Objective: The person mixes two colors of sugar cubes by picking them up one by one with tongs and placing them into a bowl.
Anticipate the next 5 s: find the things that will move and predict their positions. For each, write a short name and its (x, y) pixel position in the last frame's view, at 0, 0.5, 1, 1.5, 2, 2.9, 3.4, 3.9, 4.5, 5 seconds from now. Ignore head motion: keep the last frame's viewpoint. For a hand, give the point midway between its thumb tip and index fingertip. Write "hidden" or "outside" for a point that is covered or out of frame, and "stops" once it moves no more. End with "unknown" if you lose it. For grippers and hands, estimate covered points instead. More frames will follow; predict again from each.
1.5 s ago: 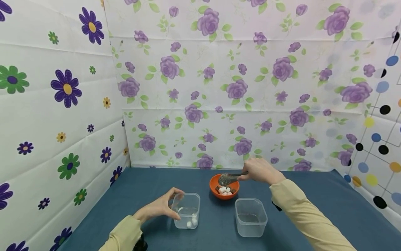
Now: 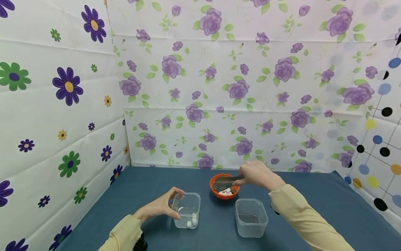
metal tongs: (231, 182) (215, 187) (204, 192) (197, 201) (195, 203) (194, 203) (194, 203) (198, 195) (213, 179) (229, 174)
white sugar cube: (194, 215) (194, 215) (194, 215) (194, 215) hidden hidden hidden (190, 206) (200, 188) (216, 181)
right hand: (236, 183) (223, 189) (210, 192) (202, 197) (197, 196) (196, 197) (197, 196) (204, 192) (218, 181) (234, 177)

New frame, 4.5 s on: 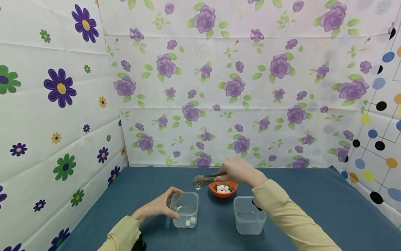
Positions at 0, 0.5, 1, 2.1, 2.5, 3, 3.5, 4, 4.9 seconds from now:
metal tongs: (211, 178) (226, 173) (234, 171) (235, 174) (232, 176) (220, 179) (210, 185) (198, 193) (193, 202)
white sugar cube: (198, 187) (214, 180) (221, 179) hidden hidden hidden hidden hidden hidden
right hand: (215, 180) (232, 176) (239, 175) (240, 178) (238, 177) (227, 180) (216, 186) (205, 193) (195, 196)

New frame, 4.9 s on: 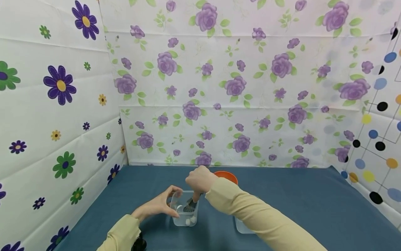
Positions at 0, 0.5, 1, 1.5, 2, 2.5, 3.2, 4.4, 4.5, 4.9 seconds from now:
metal tongs: (194, 201) (191, 203) (190, 203) (191, 203) (192, 204) (190, 199) (201, 187) (232, 173) (235, 173) (238, 174)
white sugar cube: (187, 222) (187, 222) (187, 222) (187, 222) hidden hidden (188, 199) (220, 182) (223, 182) (226, 183)
right hand: (195, 195) (194, 195) (192, 197) (193, 200) (194, 201) (196, 195) (209, 187) (239, 174) (242, 173) (244, 175)

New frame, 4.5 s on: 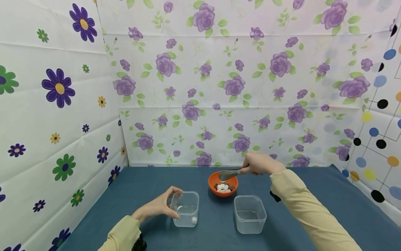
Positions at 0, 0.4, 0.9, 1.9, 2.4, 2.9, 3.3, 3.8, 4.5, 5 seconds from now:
metal tongs: (234, 173) (238, 174) (237, 175) (212, 180) (198, 190) (194, 199) (192, 202) (192, 204) (189, 201) (193, 194)
white sugar cube: (194, 220) (194, 220) (194, 220) (194, 220) (194, 220) (194, 220) (194, 220) hidden hidden (184, 208)
right hand: (242, 174) (244, 175) (243, 176) (221, 180) (207, 188) (198, 193) (193, 197) (192, 199) (194, 195) (200, 192)

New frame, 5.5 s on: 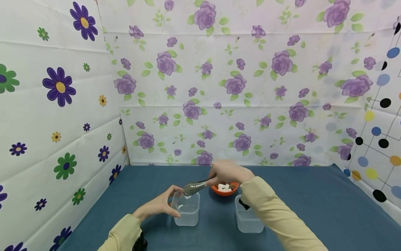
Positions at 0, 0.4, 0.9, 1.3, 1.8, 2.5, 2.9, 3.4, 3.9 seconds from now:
metal tongs: (200, 185) (218, 174) (231, 171) (232, 173) (231, 173) (240, 175) (252, 172) (268, 174) (277, 180)
white sugar cube: (187, 197) (204, 182) (218, 179) (220, 182) hidden hidden hidden hidden hidden
right hand: (208, 185) (225, 176) (238, 174) (238, 175) (237, 176) (247, 179) (257, 178) (269, 180) (277, 185)

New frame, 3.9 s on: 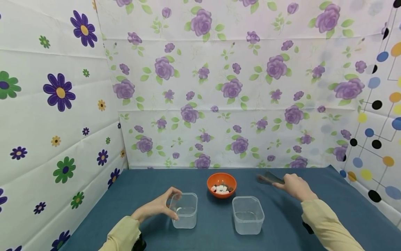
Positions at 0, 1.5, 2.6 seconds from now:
metal tongs: (273, 181) (274, 188) (274, 192)
right hand: (273, 187) (272, 194) (270, 201)

